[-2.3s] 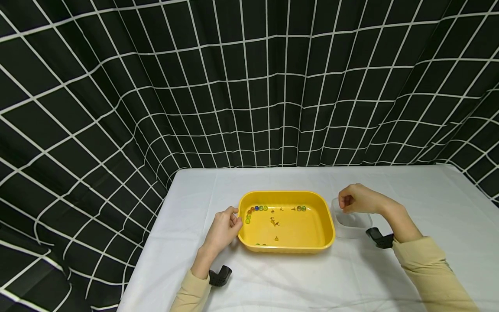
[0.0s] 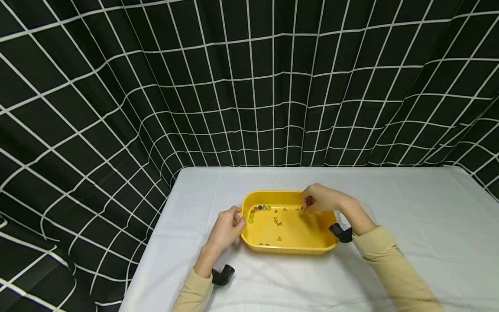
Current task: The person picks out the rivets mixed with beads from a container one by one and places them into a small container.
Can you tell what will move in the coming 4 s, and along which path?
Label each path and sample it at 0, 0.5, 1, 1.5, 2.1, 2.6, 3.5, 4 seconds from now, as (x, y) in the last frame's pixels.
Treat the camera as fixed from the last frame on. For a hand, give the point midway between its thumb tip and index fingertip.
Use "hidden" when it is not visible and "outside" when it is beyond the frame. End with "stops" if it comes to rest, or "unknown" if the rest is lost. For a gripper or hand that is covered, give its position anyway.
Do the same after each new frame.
right hand: (311, 211) (306, 212) (299, 215) (294, 217) (289, 219) stops

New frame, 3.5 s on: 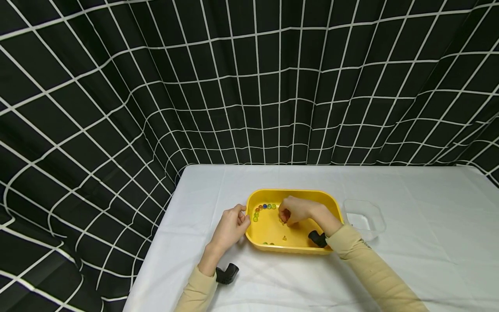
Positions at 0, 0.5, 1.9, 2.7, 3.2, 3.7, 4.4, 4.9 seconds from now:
right hand: (292, 224) (294, 223) (303, 220) (311, 218) (314, 216) (317, 215) (323, 213) (328, 213)

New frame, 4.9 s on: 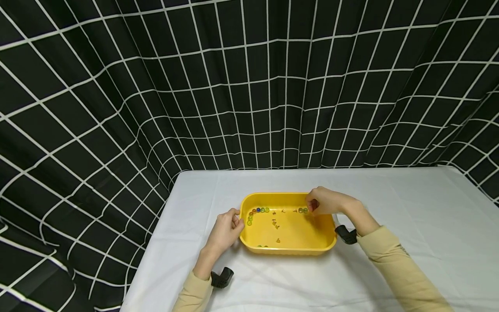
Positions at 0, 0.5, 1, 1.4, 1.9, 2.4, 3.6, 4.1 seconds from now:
right hand: (318, 213) (320, 212) (325, 210) (329, 210) (334, 209) (337, 210) (345, 211) (348, 212)

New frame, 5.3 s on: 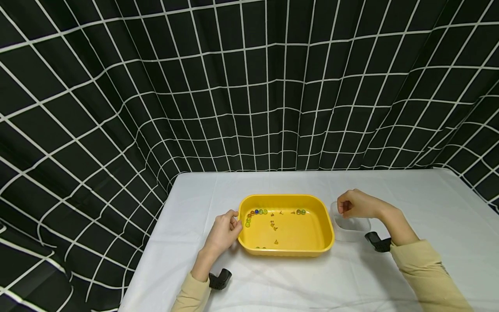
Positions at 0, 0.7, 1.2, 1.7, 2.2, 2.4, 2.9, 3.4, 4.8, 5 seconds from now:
right hand: (347, 216) (342, 212) (332, 210) (319, 209) (306, 212) (303, 213) (295, 217) (289, 221) (280, 227) (281, 227)

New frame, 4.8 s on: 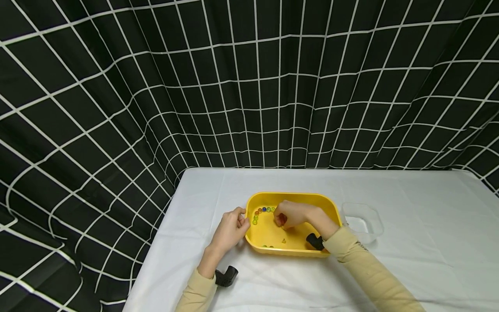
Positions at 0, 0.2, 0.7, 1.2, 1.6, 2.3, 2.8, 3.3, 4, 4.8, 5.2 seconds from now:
right hand: (289, 226) (289, 226) (290, 227) (292, 227) (293, 227) (293, 227) (296, 225) (303, 221) (311, 217) (319, 215) (323, 215)

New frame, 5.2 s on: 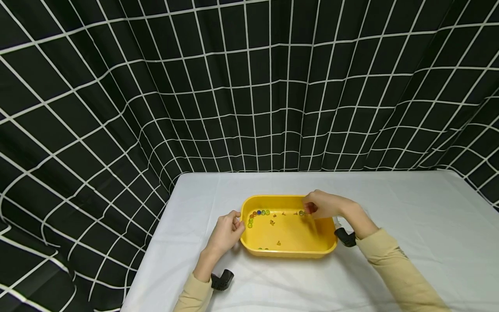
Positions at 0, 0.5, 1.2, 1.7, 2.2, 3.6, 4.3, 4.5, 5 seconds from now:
right hand: (315, 215) (323, 214) (335, 213) (341, 213) (346, 214) (346, 213) (332, 211) (328, 212) (320, 213)

